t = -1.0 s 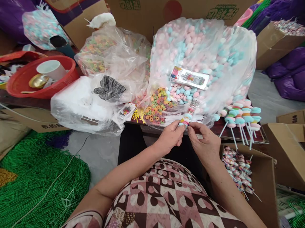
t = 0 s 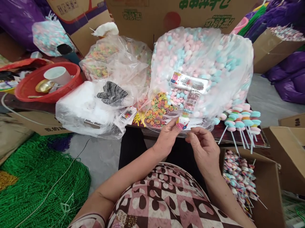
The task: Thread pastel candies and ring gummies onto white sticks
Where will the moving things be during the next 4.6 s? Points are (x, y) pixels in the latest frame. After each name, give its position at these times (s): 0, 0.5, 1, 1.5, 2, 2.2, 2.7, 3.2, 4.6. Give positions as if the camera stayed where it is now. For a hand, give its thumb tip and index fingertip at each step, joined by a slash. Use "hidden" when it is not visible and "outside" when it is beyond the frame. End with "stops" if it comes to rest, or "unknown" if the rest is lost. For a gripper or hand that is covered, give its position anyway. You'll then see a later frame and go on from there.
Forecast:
wrapped pastel candy skewer: (187, 111) (186, 108) (179, 108) (186, 107) (188, 109) (186, 108) (176, 112) (176, 115) (171, 110)
left hand: (185, 123)/(188, 121) (183, 124)/(182, 118) (182, 127)/(182, 129) (187, 131)/(185, 129) (187, 129)/(186, 128) (187, 128)/(185, 127) (185, 133)/(184, 139) (177, 120)/(180, 126) (184, 126)/(177, 133)
right hand: (189, 134)/(188, 130) (178, 137)/(178, 140) (185, 133)/(183, 133) (194, 132)/(190, 132) (191, 134)/(187, 137) (190, 134)/(184, 137) (190, 131)/(185, 131) (193, 134)/(188, 127) (183, 133)/(178, 137)

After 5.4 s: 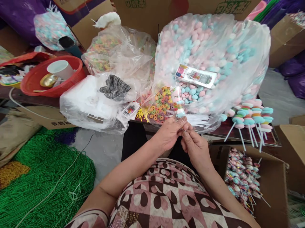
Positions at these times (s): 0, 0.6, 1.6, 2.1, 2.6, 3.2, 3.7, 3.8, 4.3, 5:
wrapped pastel candy skewer: (178, 104) (183, 121) (119, 99) (125, 99) (126, 100) (123, 102) (140, 102) (141, 102) (151, 99) (166, 107)
gold twist tie: hidden hidden hidden hidden hidden (145, 111) (142, 115) (143, 115) (153, 114) (161, 124)
left hand: (192, 115)/(185, 124) (182, 132)/(180, 143) (124, 107)/(129, 113) (128, 109)/(131, 112) (129, 109)/(133, 113) (128, 110)/(131, 116) (142, 112)/(142, 119) unknown
right hand: (183, 131)/(180, 140) (190, 123)/(180, 111) (140, 110)/(137, 112) (154, 111)/(152, 113) (150, 111)/(147, 111) (147, 111)/(147, 113) (147, 114)/(145, 115) (147, 115)/(146, 116) (156, 114)/(155, 115) (162, 120)/(158, 121)

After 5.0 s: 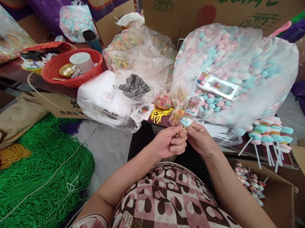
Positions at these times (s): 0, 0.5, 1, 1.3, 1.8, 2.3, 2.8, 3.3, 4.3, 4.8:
wrapped pastel candy skewer: (191, 112) (186, 108) (187, 107) (190, 108) (189, 111) (187, 108) (198, 111) (204, 122) (260, 171) hidden
gold twist tie: (183, 129) (181, 123) (183, 123) (186, 124) (186, 125) (190, 128) (206, 133) (220, 135) (256, 185) hidden
right hand: (185, 125)/(178, 125) (185, 123)/(184, 127) (185, 124)/(183, 124) (189, 125)/(186, 125) (189, 126)/(186, 125) (191, 128)/(191, 130) (213, 134)/(204, 134) (231, 138)/(228, 141) (252, 176)/(259, 171) unknown

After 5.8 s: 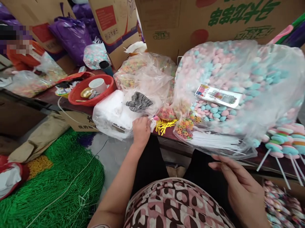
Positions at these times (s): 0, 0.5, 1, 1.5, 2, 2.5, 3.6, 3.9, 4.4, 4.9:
clear printed candy wrapper: (151, 122) (195, 145) (210, 152) (223, 157) (224, 147) (217, 141) (210, 142) (213, 149) (215, 147) (198, 125)
pastel candy skewer: hidden (278, 142) (278, 142) (278, 142) (278, 142) (281, 142) (237, 156) (226, 157) (225, 155) (215, 140)
left hand: (150, 120)/(150, 123) (196, 147)/(194, 143) (205, 145)/(199, 155) (220, 152)/(212, 156) (213, 145)/(213, 147) (207, 141)/(204, 140) (199, 138)/(202, 139) (207, 144)/(211, 145) (217, 142)/(219, 138) (229, 131)/(223, 119)
right hand: (220, 165)/(217, 157) (205, 141)/(204, 142) (223, 148)/(217, 151) (239, 151)/(237, 169) (264, 152)/(263, 153) (269, 154)/(264, 157) (293, 183)/(281, 179) (277, 182)/(267, 177) (263, 180)/(253, 183) (234, 165)/(224, 167)

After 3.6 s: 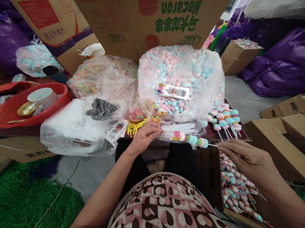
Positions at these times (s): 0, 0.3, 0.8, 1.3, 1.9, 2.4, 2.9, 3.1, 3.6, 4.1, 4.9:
clear printed candy wrapper: (169, 134) (171, 140) (174, 137) (157, 122) (159, 120) (166, 115) (168, 122) (168, 121) (165, 118) (176, 134) (122, 121)
pastel candy skewer: (192, 139) (186, 143) (184, 141) (171, 132) (160, 121) (166, 117) (169, 123) (168, 122) (165, 120) (176, 136) (123, 122)
left hand: (160, 133)/(164, 133) (167, 136)/(170, 136) (171, 133)/(173, 129) (168, 123)/(170, 113) (175, 125)/(171, 123) (176, 135)/(176, 132) (176, 137)/(171, 145) (172, 135)/(171, 139) (173, 130)/(176, 131) (175, 151)/(176, 157) (127, 133)/(130, 138)
right hand: (221, 148)/(216, 147) (214, 150)/(210, 149) (207, 152)/(203, 157) (189, 148)/(185, 151) (176, 148)/(171, 146) (174, 145)/(169, 146) (176, 144)/(172, 132) (176, 144)/(170, 134) (170, 148)/(165, 139) (171, 138)/(167, 128) (138, 129)/(136, 129)

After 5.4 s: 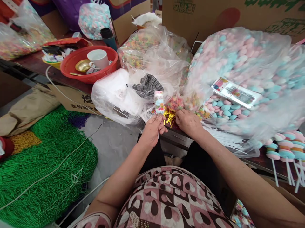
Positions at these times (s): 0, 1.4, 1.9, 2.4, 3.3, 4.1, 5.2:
clear printed candy wrapper: (159, 103) (186, 109) (195, 113) (211, 124) (209, 119) (207, 118) (225, 150)
pastel candy skewer: (159, 104) (186, 111) (194, 114) (210, 125) (208, 120) (206, 119) (225, 150)
gold twist tie: (173, 115) (183, 123) (188, 128) (199, 139) (202, 134) (201, 134) (227, 137)
left hand: (165, 113)/(165, 119) (184, 123)/(182, 130) unknown
right hand: (177, 115)/(177, 117) (190, 122)/(191, 120) (191, 130)/(190, 128) (202, 137)/(198, 130) (206, 135)/(202, 135) (206, 135)/(203, 137) (233, 141)/(228, 142)

